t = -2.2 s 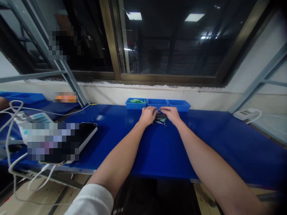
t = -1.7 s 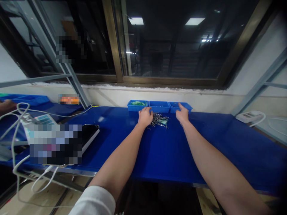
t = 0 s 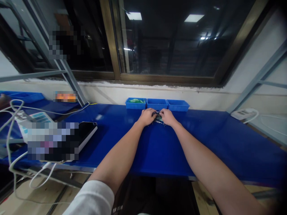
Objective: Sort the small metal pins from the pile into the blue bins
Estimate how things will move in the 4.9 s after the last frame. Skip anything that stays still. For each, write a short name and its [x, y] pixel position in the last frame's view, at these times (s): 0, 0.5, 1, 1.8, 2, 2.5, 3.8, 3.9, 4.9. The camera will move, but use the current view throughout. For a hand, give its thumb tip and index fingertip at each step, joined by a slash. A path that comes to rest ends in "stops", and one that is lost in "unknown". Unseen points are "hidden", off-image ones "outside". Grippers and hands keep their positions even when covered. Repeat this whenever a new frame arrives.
left hand: [156, 115]/[157, 112] [157, 113]/[158, 112] [158, 113]/[158, 114] [155, 109]/[156, 111] [155, 109]/[155, 109] [155, 113]/[152, 109] [155, 113]/[156, 113] [154, 113]/[155, 113] [153, 113]/[153, 109]
right hand: [161, 113]/[159, 115] [158, 112]/[157, 113] [157, 111]/[160, 111] [161, 108]/[161, 109] [163, 107]/[162, 108] [165, 111]/[171, 101] [160, 111]/[158, 111] [159, 111]/[157, 110] [168, 107]/[171, 102]

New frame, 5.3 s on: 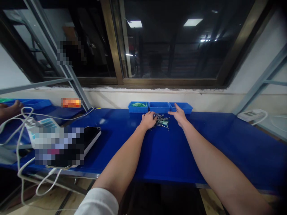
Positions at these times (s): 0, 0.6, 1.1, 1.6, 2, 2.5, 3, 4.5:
small metal pin: hidden hidden hidden [160, 116] [159, 116] [164, 109] hidden hidden
right hand: [169, 112]/[174, 104] [162, 117]/[160, 116] [161, 119]/[160, 120] [161, 117]/[160, 118] [161, 117]/[159, 116] [167, 112]/[166, 110] [168, 115]/[173, 105] [165, 113]/[164, 113]

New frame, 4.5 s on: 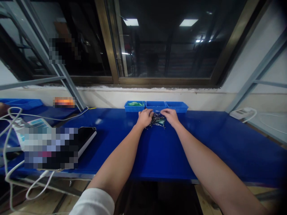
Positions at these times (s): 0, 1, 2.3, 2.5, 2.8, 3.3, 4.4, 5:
small metal pin: hidden hidden [158, 114] [166, 108] hidden hidden hidden hidden
right hand: [162, 112]/[161, 112] [159, 118]/[159, 118] [162, 112]/[161, 113] [168, 109]/[167, 109] [169, 110]/[170, 104] [160, 120]/[160, 120] [166, 109]/[165, 109] [158, 119]/[158, 117]

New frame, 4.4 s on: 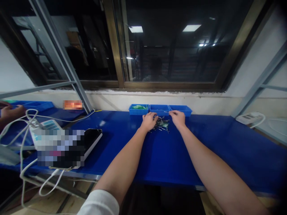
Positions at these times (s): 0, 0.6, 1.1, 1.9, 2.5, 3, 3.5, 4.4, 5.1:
right hand: [170, 112]/[169, 113] [161, 123]/[161, 120] [161, 122]/[161, 121] [161, 118]/[160, 118] [167, 115]/[165, 116] [174, 114]/[175, 109] [169, 119]/[166, 118] [163, 119]/[162, 120] [165, 116]/[164, 117]

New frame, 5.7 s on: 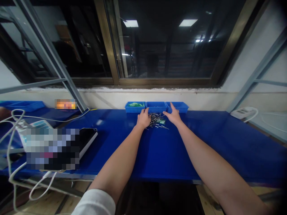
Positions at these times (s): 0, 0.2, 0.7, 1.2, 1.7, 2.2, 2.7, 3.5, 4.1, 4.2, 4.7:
small metal pin: hidden hidden hidden [156, 115] [158, 114] [161, 112] hidden hidden hidden hidden hidden
left hand: [150, 115]/[149, 108] [152, 116]/[150, 112] [154, 118]/[155, 119] [155, 115]/[156, 115] [154, 115]/[155, 116] [154, 114]/[154, 112] [154, 116]/[153, 113] [153, 115]/[153, 116] [157, 117]/[158, 116] [157, 117]/[158, 117] [155, 115]/[155, 115]
right hand: [164, 112]/[170, 103] [161, 115]/[163, 109] [157, 120]/[156, 119] [158, 115]/[158, 117] [159, 113]/[160, 114] [163, 111]/[163, 111] [167, 111]/[168, 105] [156, 119]/[155, 119] [158, 112]/[158, 113] stops

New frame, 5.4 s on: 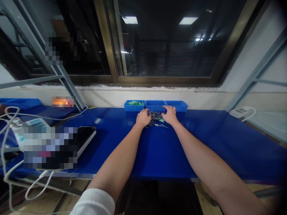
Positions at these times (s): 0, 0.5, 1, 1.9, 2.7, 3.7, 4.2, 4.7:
left hand: [150, 114]/[150, 111] [149, 115]/[151, 113] [155, 115]/[156, 114] [151, 113]/[152, 111] [151, 115]/[153, 114] [155, 113]/[156, 112] [151, 113]/[153, 111] [152, 115]/[154, 113]
right hand: [163, 113]/[162, 107] [160, 117]/[159, 117] [159, 113]/[158, 114] [162, 112]/[163, 102] unknown

